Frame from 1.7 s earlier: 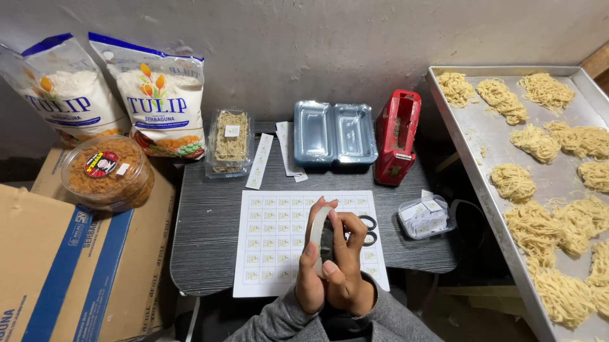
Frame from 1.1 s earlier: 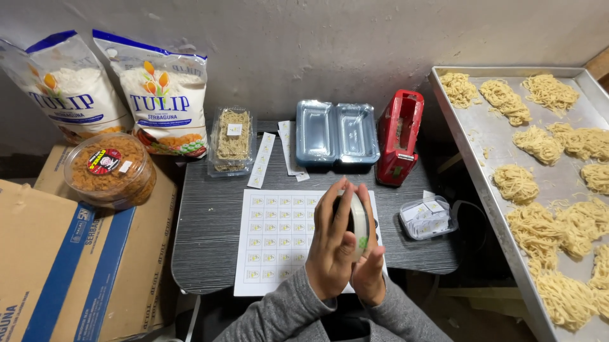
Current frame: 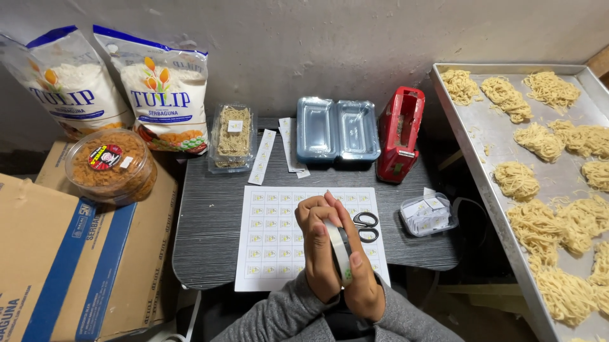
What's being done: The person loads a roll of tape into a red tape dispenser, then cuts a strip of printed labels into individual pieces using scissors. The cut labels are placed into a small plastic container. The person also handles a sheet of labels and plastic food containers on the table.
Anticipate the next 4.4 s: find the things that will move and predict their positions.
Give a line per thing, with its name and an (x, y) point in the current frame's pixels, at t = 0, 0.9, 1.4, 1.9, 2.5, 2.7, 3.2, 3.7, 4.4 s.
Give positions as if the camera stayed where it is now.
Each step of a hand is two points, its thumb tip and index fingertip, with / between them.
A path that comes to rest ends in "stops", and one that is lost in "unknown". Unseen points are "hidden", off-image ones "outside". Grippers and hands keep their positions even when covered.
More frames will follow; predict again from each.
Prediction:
clear tape roll with black hub: (338, 251) (344, 246) (359, 227) (365, 228) (374, 226) (375, 228) (363, 234) (371, 241) (406, 166)
left hand: (316, 229)/(341, 227) (371, 276)/(358, 236) (353, 238)/(346, 225) (346, 228)/(346, 228) (356, 232)/(344, 234) (356, 240)/(345, 242) (349, 220)/(338, 221) (342, 179)/(339, 178) (424, 130)/(429, 124)
right hand: (370, 229)/(345, 202) (350, 211)/(327, 210) (387, 215)/(360, 213) (394, 214)/(363, 203) (402, 222)/(381, 217) (402, 221)/(382, 216) (375, 206)/(357, 213) (364, 213)/(349, 218) (391, 176)/(399, 134)

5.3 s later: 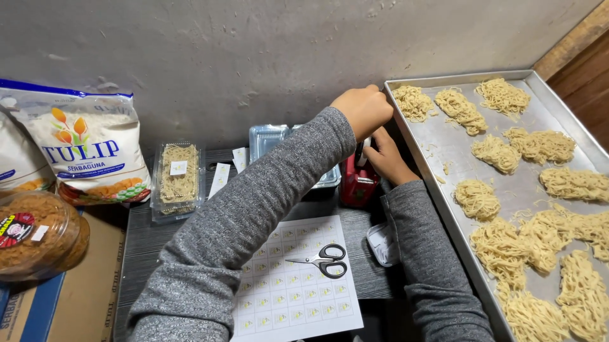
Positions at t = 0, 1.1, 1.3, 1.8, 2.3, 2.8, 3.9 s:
clear tape roll with black hub: (364, 152) (365, 134) (365, 131) (364, 146) stops
left hand: (371, 121)/(377, 117) (372, 148)/(372, 143) (364, 160)/(362, 155) (367, 188)/(364, 181) (367, 186)/(363, 184) (368, 184)/(363, 184) (368, 186)/(367, 195)
right hand: (366, 150)/(358, 118) (364, 152)/(364, 136) (369, 160)/(366, 136) (372, 162)/(375, 136) (361, 134)/(368, 131) (362, 135)/(369, 131) (361, 139)/(371, 130)

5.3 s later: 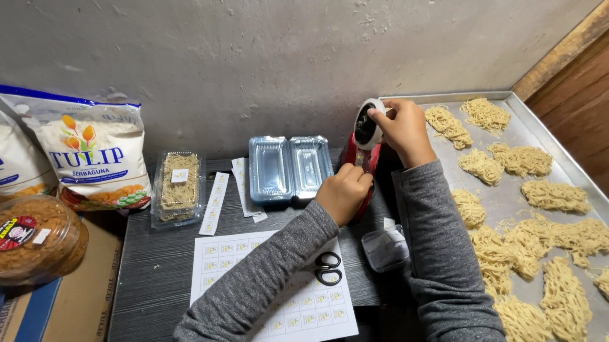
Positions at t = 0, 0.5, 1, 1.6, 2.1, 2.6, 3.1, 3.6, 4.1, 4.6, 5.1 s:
clear tape roll with black hub: (368, 123) (372, 145) (368, 153) (366, 160) stops
left hand: (363, 177)/(362, 186) (370, 196)/(370, 207) (374, 208)/(374, 215) (373, 209)/(373, 219) (373, 204)/(373, 209) (366, 207)/(367, 214) (362, 243)/(364, 247) (352, 191)/(350, 191) (356, 152)/(358, 148) (377, 156)/(364, 153) (377, 154)/(368, 153)
right hand: (367, 115)/(373, 107) (371, 135)/(382, 128) (366, 143)/(377, 136) (364, 149)/(373, 144) (362, 149)/(370, 142) (362, 150)/(372, 144) (379, 213)/(372, 210) (368, 200)/(362, 204) (384, 211)/(378, 217) (369, 225)/(364, 233) (359, 229)/(356, 236)

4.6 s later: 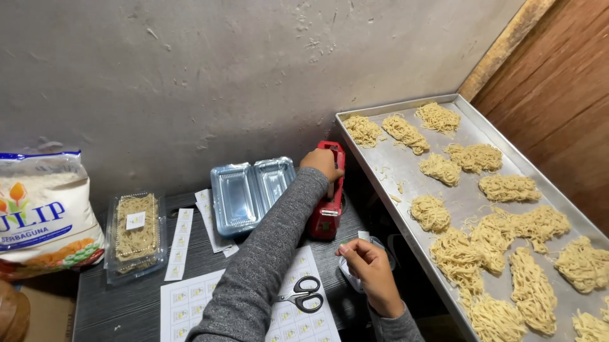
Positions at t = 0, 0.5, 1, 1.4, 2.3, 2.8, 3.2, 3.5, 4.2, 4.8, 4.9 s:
clear tape roll with black hub: (331, 179) (331, 180) (332, 181) (330, 179) (328, 178) (336, 157) (327, 138) (323, 146) (334, 168) (331, 176) (332, 176)
left hand: (343, 172)/(330, 171) (343, 170)/(334, 170) (318, 174)/(342, 166) (320, 162)/(339, 164) (334, 166)/(317, 171) (348, 149)/(326, 152) (322, 163)/(318, 145) (328, 146)/(316, 147) (344, 168)/(331, 161) (342, 171)/(328, 168) (341, 169)/(324, 171)
right hand: (342, 247)/(338, 257) (332, 252)/(330, 260) (346, 247)/(341, 254) (345, 237)/(339, 246) (350, 240)/(344, 245) (348, 242)/(341, 247) (338, 253)/(334, 256) (333, 255)/(331, 261) (329, 257)/(328, 265) (324, 257)/(321, 262) (324, 257)/(323, 263)

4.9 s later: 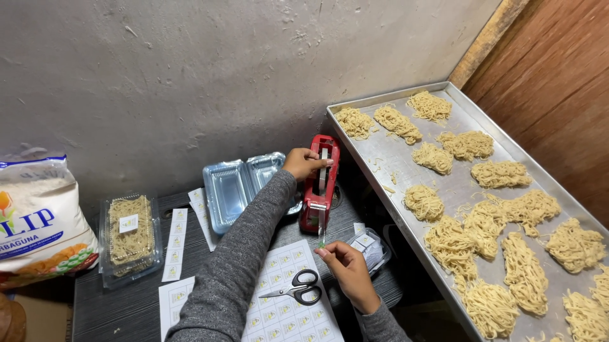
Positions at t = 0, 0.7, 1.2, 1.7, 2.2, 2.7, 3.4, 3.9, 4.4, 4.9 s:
small plastic container of cut labels: (369, 250) (369, 250) (369, 250) (369, 250) (369, 250) (369, 250) (369, 250) (363, 272) stops
left hand: (332, 162)/(316, 165) (335, 158)/(321, 158) (305, 156)/(312, 158) (312, 177)/(315, 175) (309, 184)/(312, 184) (330, 165)/(322, 154) (328, 157)/(323, 146) stops
right hand: (319, 251)/(318, 257) (319, 249)/(317, 255) (313, 254)/(314, 260) (315, 254)/(310, 261) (323, 259)/(318, 264) (328, 253)/(322, 258) (313, 229)/(310, 246) (300, 240)/(296, 256) (319, 227)/(321, 221) (318, 218)/(319, 219)

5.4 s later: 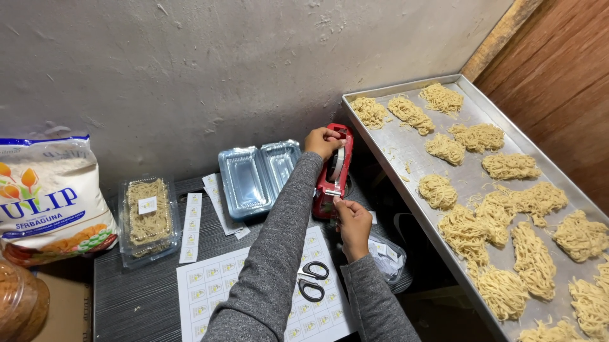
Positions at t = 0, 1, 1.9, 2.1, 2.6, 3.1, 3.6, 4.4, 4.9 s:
black-handled scissors: (306, 280) (306, 280) (306, 280) (306, 280) (299, 268) (322, 262) (298, 273) stops
white sheet of printed labels: (263, 298) (263, 298) (263, 298) (263, 298) (269, 295) (202, 323) (49, 318) hidden hidden
left hand: (343, 146)/(339, 138) (343, 145)/(339, 139) (340, 139)/(338, 134) (305, 153)/(312, 150) outside/(217, 311) outside outside unknown
right hand: (336, 199)/(335, 203) (379, 189)/(384, 185) (378, 191)/(382, 193) (373, 199)/(380, 186) (309, 285)/(307, 252) (318, 271)/(318, 254) (230, 306)/(236, 266) (286, 314)/(282, 296) outside/(269, 322)

